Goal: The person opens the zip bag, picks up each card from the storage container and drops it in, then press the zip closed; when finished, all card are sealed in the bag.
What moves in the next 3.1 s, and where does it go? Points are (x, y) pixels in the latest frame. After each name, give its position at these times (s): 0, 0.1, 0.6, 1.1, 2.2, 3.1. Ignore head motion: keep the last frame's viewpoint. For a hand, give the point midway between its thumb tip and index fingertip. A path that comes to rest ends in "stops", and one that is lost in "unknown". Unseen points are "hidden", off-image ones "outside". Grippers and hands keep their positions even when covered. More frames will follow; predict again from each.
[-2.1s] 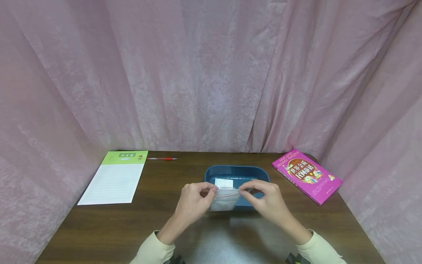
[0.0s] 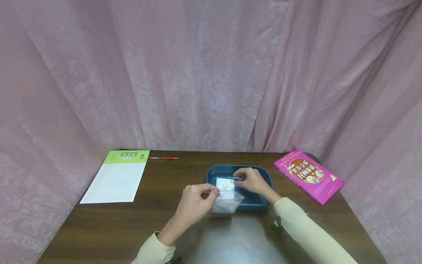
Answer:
white card with a drawing: (226, 186) (226, 186) (226, 186) (226, 185) (230, 184) (236, 179)
right hand: (232, 180) (231, 180) (229, 184) (229, 184) (234, 176) (242, 169)

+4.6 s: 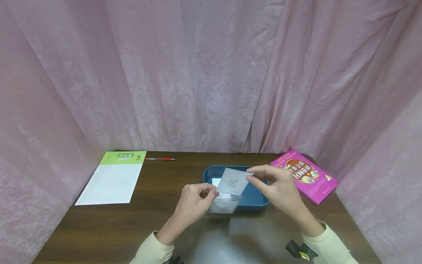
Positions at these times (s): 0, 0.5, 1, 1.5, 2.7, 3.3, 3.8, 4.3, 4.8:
white card with a drawing: hidden (231, 189) (228, 195) (227, 196) (225, 197) (221, 202) hidden hidden hidden

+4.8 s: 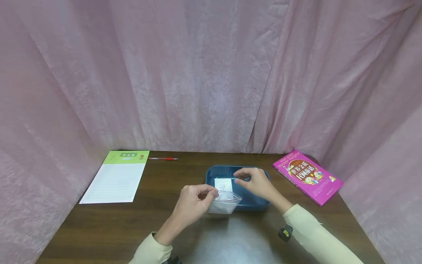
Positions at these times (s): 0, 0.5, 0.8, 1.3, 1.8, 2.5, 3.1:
right hand: (232, 178) (229, 180) (227, 181) (226, 183) (225, 185) (228, 180) (232, 177)

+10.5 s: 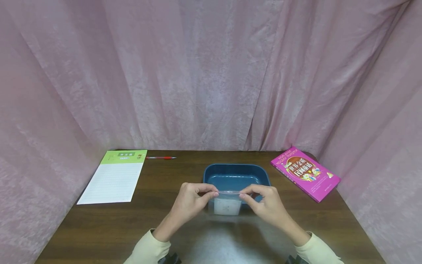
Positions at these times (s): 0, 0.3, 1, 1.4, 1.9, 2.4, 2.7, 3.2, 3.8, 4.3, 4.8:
clear plastic zip bag: (226, 203) (226, 204) (224, 201) (227, 206) (221, 207) (222, 205) (222, 203) (207, 197) (185, 188) (171, 189) (167, 191)
left hand: (217, 193) (217, 193) (216, 193) (219, 195) (221, 196) (218, 195) (213, 193) (197, 184) (179, 172) (166, 171) (162, 173)
right hand: (237, 194) (235, 195) (230, 194) (229, 195) (228, 197) (230, 196) (228, 194) (214, 186) (194, 174) (181, 174) (177, 176)

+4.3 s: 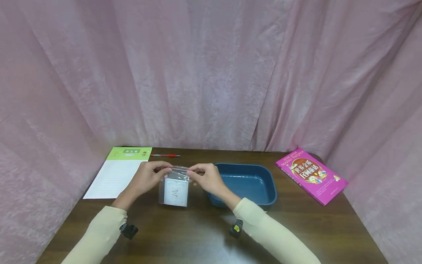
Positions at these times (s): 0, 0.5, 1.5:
clear plastic zip bag: (175, 187) (171, 189) (169, 197)
left hand: (171, 169) (167, 171) (167, 177)

